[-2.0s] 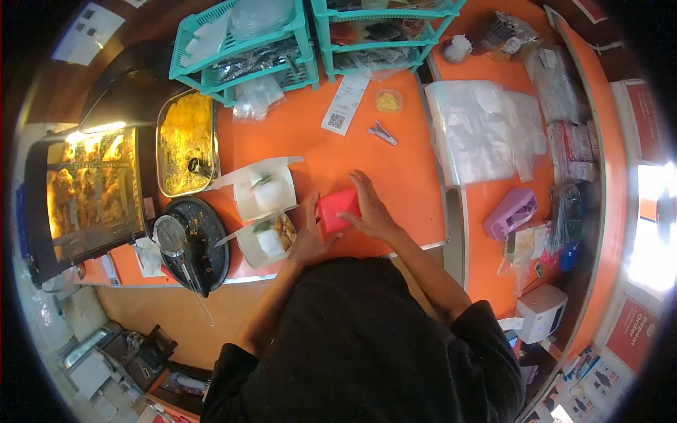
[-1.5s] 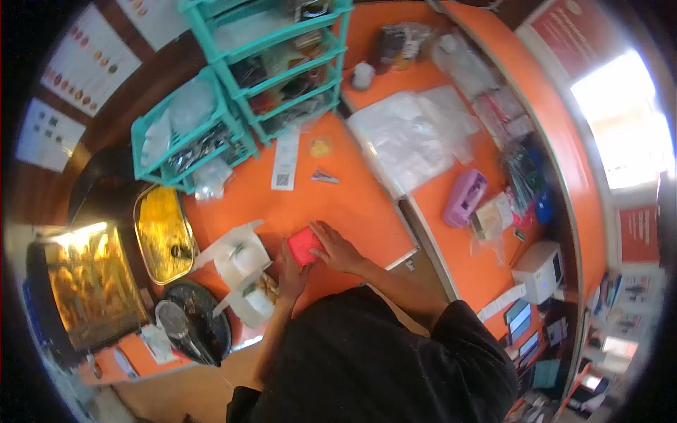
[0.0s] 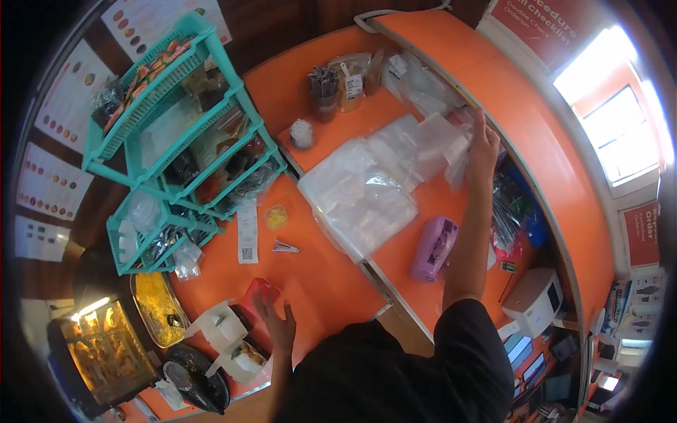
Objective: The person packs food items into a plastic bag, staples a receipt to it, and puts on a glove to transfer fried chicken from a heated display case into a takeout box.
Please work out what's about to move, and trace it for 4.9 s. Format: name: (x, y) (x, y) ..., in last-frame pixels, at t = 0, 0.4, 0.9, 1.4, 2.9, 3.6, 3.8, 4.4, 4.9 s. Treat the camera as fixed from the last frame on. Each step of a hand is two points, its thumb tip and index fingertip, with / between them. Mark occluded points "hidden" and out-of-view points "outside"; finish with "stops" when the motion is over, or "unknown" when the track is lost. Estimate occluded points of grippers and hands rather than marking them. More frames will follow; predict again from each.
clear plastic bag: (442, 148) (308, 280) (285, 312) (294, 296) (274, 330) (284, 339) (279, 346) (269, 325) (273, 319)
left hand: (287, 300)/(269, 288) (277, 303)/(302, 289) (287, 352)/(287, 324) (252, 308)/(254, 303) (211, 359)/(224, 334) (295, 340)/(298, 337) (295, 354)/(297, 350) (234, 339)/(230, 350) (226, 343)/(224, 352)
right hand: (476, 112)/(465, 126) (307, 317)/(309, 310) (300, 273)/(295, 269) (335, 249)/(334, 246) (302, 297)/(294, 290) (276, 356)/(300, 352) (286, 356)/(305, 348) (315, 304)/(331, 302) (339, 282)/(353, 282)

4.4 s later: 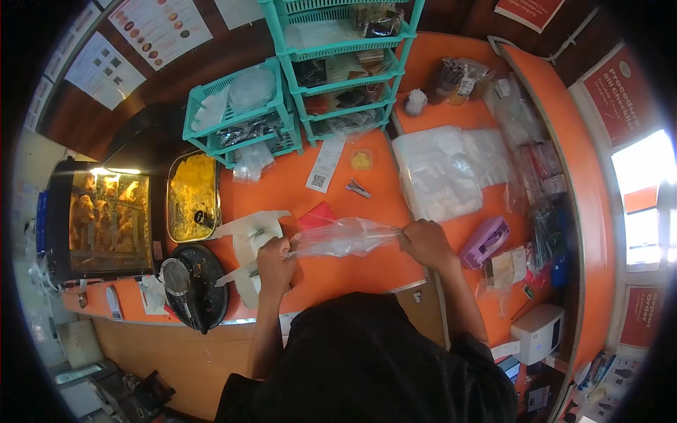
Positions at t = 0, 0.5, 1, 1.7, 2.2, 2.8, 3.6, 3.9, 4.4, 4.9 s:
red takeout box: (316, 220) (316, 220) (316, 220) (316, 220) (316, 220) (316, 220) (316, 220) (313, 226) (327, 253) (345, 250)
clear plastic bag: (344, 238) (351, 233) (368, 263) (377, 247) (381, 251) (361, 261) (354, 273) (350, 269) (355, 247) (329, 252)
left hand: (295, 242)/(283, 252) (281, 244)/(275, 252) (346, 254)/(350, 238) (327, 275)/(341, 262) (337, 285)/(348, 273) (302, 261)/(310, 231) (305, 285)/(318, 258) (305, 289)/(315, 262) (306, 272)/(309, 234) (291, 265)/(298, 233)
right hand: (399, 233)/(409, 239) (426, 222)/(434, 229) (395, 250)/(396, 245) (379, 240)/(384, 229) (395, 246)/(392, 235) (365, 276)/(373, 254) (330, 274)/(316, 269) (324, 232)/(302, 207) (335, 263)/(320, 229) (355, 254)/(342, 231)

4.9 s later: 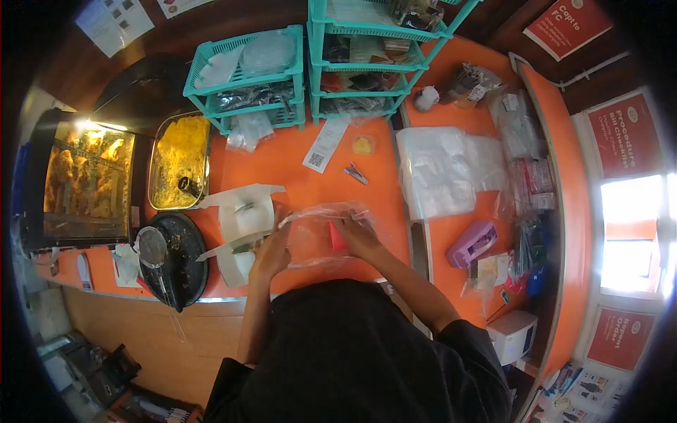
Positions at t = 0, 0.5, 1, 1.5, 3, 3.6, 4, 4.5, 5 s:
clear plastic bag: (326, 235) (331, 230) (339, 229) (331, 229) (330, 232) (342, 234) (341, 231) (338, 227) (338, 216)
small clear cup of yellow food: (363, 144) (363, 144) (363, 144) (363, 144) (326, 255) (332, 235) (334, 232) (339, 230) (339, 230)
left hand: (284, 245)/(295, 212) (328, 239)/(338, 232) (323, 248)/(321, 217) (331, 248)/(333, 216) (292, 257)/(283, 256) (296, 255)/(299, 244) (302, 256)/(296, 237) (289, 254)/(286, 232) (287, 249)/(281, 214)
right hand: (349, 240)/(338, 215) (344, 243)/(337, 217) (354, 238)/(347, 210) (336, 241)/(330, 214) (335, 267)/(314, 245) (335, 238)/(326, 219) (335, 240)/(323, 213) (368, 137)/(364, 131) (347, 97)/(351, 83)

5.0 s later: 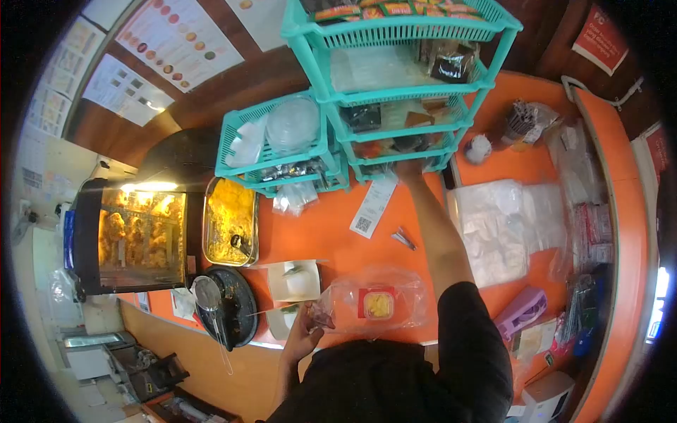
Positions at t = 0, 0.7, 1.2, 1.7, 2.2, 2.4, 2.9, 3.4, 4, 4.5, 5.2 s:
clear plastic bag: (372, 300) (372, 299) (372, 298) (373, 301) (372, 303) (368, 300) (364, 301) (359, 301) (351, 309) (338, 314) (343, 315)
small dark sauce sachet: hidden hidden hidden hidden (440, 184) (436, 196) (365, 280) hidden hidden hidden hidden
thin clear plastic glove: hidden hidden hidden hidden hidden hidden hidden hidden hidden (238, 134) (231, 119)
left hand: (320, 329)/(316, 297) (319, 329)/(318, 304) (321, 323)/(320, 300) (323, 321)/(320, 309) (321, 318)/(319, 306) (320, 318)/(317, 304) (332, 302)/(323, 288) (322, 309)/(313, 283) (322, 324)/(318, 294) stops
right hand: (391, 154)/(394, 138) (391, 151)/(394, 137) (399, 169)/(399, 153) (425, 181)/(420, 172) (439, 177)/(437, 165) (438, 202)/(435, 180) (356, 282)/(355, 278) (367, 271)/(360, 274) (258, 140)/(247, 139) (249, 130)/(243, 131) (235, 111)/(233, 109)

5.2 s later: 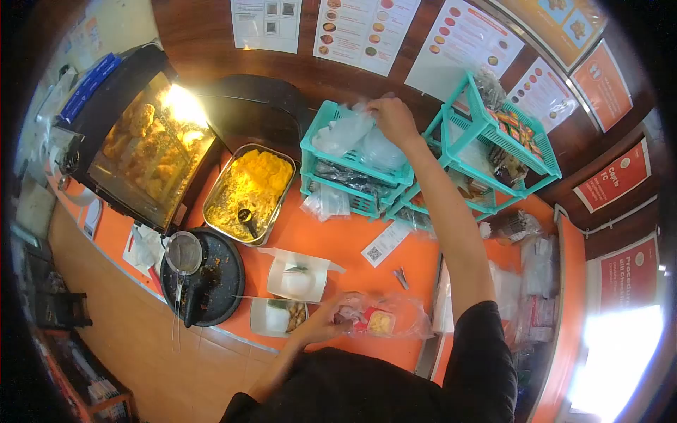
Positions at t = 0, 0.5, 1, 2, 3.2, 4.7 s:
clear plastic bag: (383, 317) (374, 326) (379, 322) (390, 317) (408, 340) (420, 349)
thin clear plastic glove: (362, 114) (414, 82) (466, 82) hidden hidden hidden
left hand: (351, 325)/(361, 297) (356, 327)/(365, 302) (361, 336)/(373, 309) (360, 321)/(370, 292) (419, 346)/(429, 309) (450, 372)/(458, 353)
right hand: (372, 111)/(369, 108) (399, 103)/(394, 93) (492, 110)/(477, 89) (358, 328)/(352, 320) (424, 347)/(427, 335) (398, 339)/(408, 323)

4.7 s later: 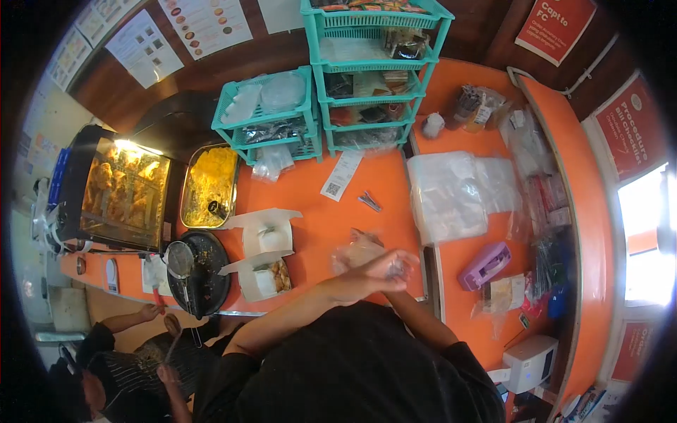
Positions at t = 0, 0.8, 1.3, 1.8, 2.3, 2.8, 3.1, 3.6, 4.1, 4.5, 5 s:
red takeout box: hidden (343, 256) (342, 245) (342, 237) (299, 231) (280, 231) (281, 270) (301, 253) (327, 253) (352, 249) hidden
clear plastic bag: (370, 261) (343, 251) (331, 259) (332, 243) (240, 204) (208, 203) (184, 223) (261, 226) (323, 234) (351, 239) (359, 231)
small clear cup of yellow food: hidden hidden hidden hidden hidden (244, 221) (235, 250) hidden hidden hidden hidden
left hand: (402, 279)/(413, 254) (316, 253)/(309, 217) (349, 237)/(331, 220) (340, 228)/(339, 218) (278, 162)/(315, 162) (223, 162)/(285, 180) (179, 191)/(272, 162) (268, 209)/(305, 216) (332, 233)/(328, 205) (350, 239)/(346, 223) (346, 247)/(351, 237)
right hand: (352, 258)/(358, 238) (341, 237)/(338, 226) (322, 246)/(327, 233) (366, 247)/(382, 223) (333, 228)/(310, 214) (332, 218)/(284, 247) (297, 296)/(290, 223) (320, 210)/(293, 222) (335, 251)/(332, 232) (345, 250)/(350, 232) (350, 235)/(348, 230)

